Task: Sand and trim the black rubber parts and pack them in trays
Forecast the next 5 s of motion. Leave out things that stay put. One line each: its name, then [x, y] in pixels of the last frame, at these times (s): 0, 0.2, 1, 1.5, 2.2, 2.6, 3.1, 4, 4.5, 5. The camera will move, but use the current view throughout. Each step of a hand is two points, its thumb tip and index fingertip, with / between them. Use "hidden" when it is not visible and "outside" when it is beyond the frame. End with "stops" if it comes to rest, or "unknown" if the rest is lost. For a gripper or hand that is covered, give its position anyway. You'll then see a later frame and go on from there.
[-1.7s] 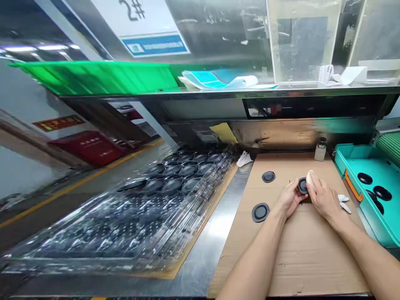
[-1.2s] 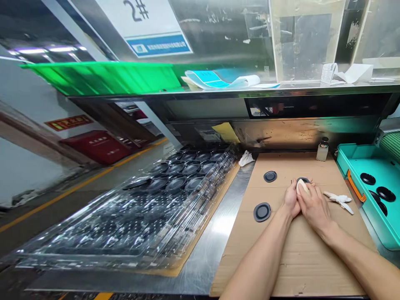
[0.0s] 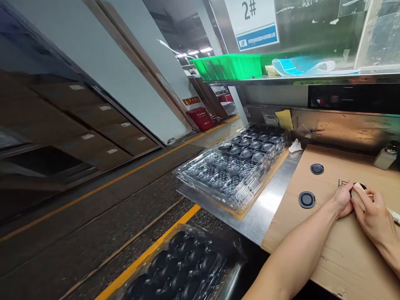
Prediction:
black round rubber part: [356, 190] [359, 189] [362, 198] [360, 194] [352, 186] [349, 188] [369, 206] [349, 189] [362, 193] [363, 192]
cream sanding sponge: [358, 191] [360, 196] [363, 190] [358, 194] [381, 187] stops
white wrapped trimming knife: [395, 217] [395, 217] [395, 217] [395, 217] [395, 217] [392, 213] [370, 199] [390, 199] [387, 196] [375, 200]
left hand: [351, 181]/[367, 185] [352, 180]/[366, 184] [354, 183]/[365, 188] [353, 183]/[365, 189] [337, 174]/[353, 181] [336, 178]/[354, 184] [356, 182]/[371, 201] [338, 179]/[355, 182] [344, 173]/[357, 186] [348, 173]/[356, 183]
right hand: [357, 197]/[360, 184] [357, 197]/[361, 187] [363, 190]/[366, 186] [360, 192]/[362, 189] [379, 188]/[387, 180] [381, 207]/[385, 208] [363, 196]/[357, 198] [382, 192]/[375, 194] [377, 192]/[375, 189] [363, 196]/[357, 195]

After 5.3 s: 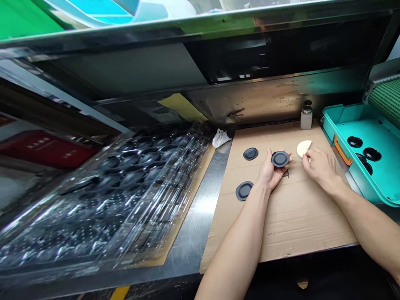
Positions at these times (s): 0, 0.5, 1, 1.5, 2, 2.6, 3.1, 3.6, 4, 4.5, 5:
black round rubber part: [280, 159] [283, 158] [297, 157] [290, 159] [283, 170] [253, 146] stops
black round rubber part: [362, 160] [362, 160] [362, 160] [362, 160] [362, 160] [362, 160] [367, 163] [351, 140] [282, 156] [293, 160] [285, 159]
cream sanding sponge: [304, 148] [310, 148] [312, 149] [311, 145] [312, 149] [311, 150] [307, 150] [303, 150] [299, 150] [296, 151] [290, 154]
white wrapped trimming knife: [309, 168] [324, 180] stops
left hand: [270, 147]/[283, 151] [278, 151]/[286, 148] [308, 169]/[282, 141] [300, 162]/[290, 146] [285, 171]/[283, 161] [259, 149]/[255, 142] [371, 166]/[365, 156] [354, 130]/[346, 130] [277, 153]/[283, 152] [283, 151]/[294, 154] [282, 153]/[293, 150]
right hand: [305, 156]/[305, 160] [305, 153]/[309, 158] [311, 153]/[313, 156] [311, 150]/[310, 146] [311, 153]/[310, 150] [308, 156]/[307, 153] unknown

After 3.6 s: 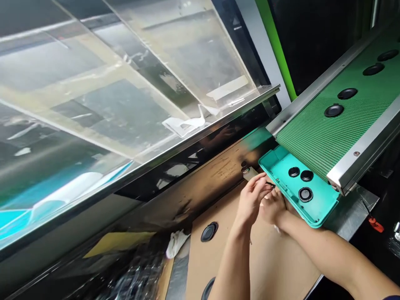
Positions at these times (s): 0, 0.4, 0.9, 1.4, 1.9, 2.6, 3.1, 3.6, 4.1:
black round rubber part: [267, 188] [235, 225] [242, 226] [238, 226] [240, 224] [243, 222] stops
cream sanding sponge: [246, 210] [241, 214] [234, 221] [232, 226] [233, 223] [241, 236] [240, 212] [241, 212] [245, 207]
left hand: [266, 180]/[267, 176] [229, 225]/[235, 219] [232, 222]/[243, 218] [236, 220]/[242, 213] stops

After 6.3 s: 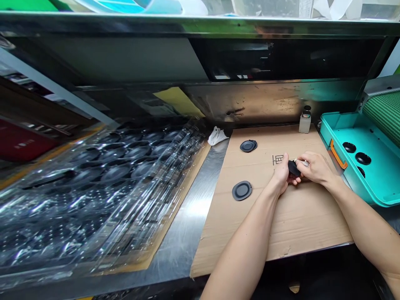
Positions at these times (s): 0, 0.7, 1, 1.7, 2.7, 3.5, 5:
black round rubber part: [294, 169] [296, 172] [295, 170] [295, 170] [295, 171] [285, 165] [295, 171]
left hand: [286, 152]/[303, 166] [292, 154]/[302, 172] [288, 152]/[303, 169] [290, 152]/[302, 168] [291, 155]/[301, 171] [280, 158]/[294, 161] [291, 154]/[302, 168]

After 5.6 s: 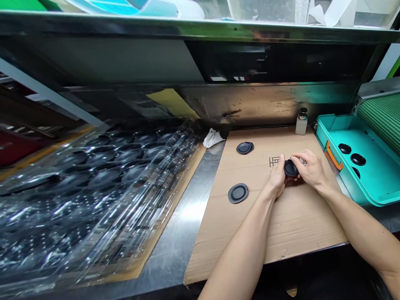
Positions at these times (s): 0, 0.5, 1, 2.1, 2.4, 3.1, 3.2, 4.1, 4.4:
black round rubber part: [291, 168] [282, 164] [287, 167] [284, 158] [279, 163] [272, 158] [270, 156] [279, 156] [279, 157]
cream sanding sponge: [294, 168] [294, 168] hidden [281, 160] [284, 160] [292, 159] stops
white wrapped trimming knife: [301, 162] [289, 170] [291, 164] [322, 170] stops
left hand: [285, 153]/[298, 163] [273, 152]/[287, 159] [278, 154]/[291, 165] [271, 153]/[285, 152] [275, 155]/[285, 154] [262, 153]/[276, 147] [258, 151]/[275, 147] [289, 161]/[275, 145] [290, 162]/[272, 145]
right hand: [295, 157]/[291, 158] [286, 170]/[282, 171] [289, 163]/[283, 163] [285, 169]/[281, 163] [288, 169]/[284, 162] [291, 169]/[290, 166] stops

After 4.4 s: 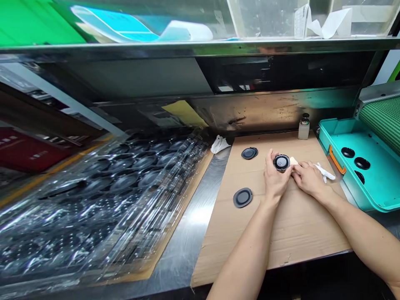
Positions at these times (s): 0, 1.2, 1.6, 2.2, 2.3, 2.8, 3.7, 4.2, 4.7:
black round rubber part: [281, 163] [252, 152] stops
black round rubber part: hidden hidden outside [344, 136] [300, 146] [280, 171] [284, 167] [286, 167] [289, 168]
cream sanding sponge: [293, 162] [294, 165] [296, 166] [296, 166] [296, 166] [290, 166] [295, 159] [293, 171] [298, 174]
left hand: [292, 167]/[275, 150] [252, 158]/[247, 144] [309, 135]/[304, 125] [382, 125]/[361, 129] [325, 137]/[313, 142] [282, 163]/[291, 161] [277, 160]/[284, 157] [281, 159]/[289, 157] [283, 160]/[292, 160]
right hand: [294, 173]/[293, 170] [293, 174]/[292, 172] [290, 176]/[291, 174] [290, 176]/[290, 173] [290, 176]/[290, 173] [287, 177]/[283, 172] [294, 167]/[293, 159] [293, 168]/[292, 164] [296, 169]/[294, 167]

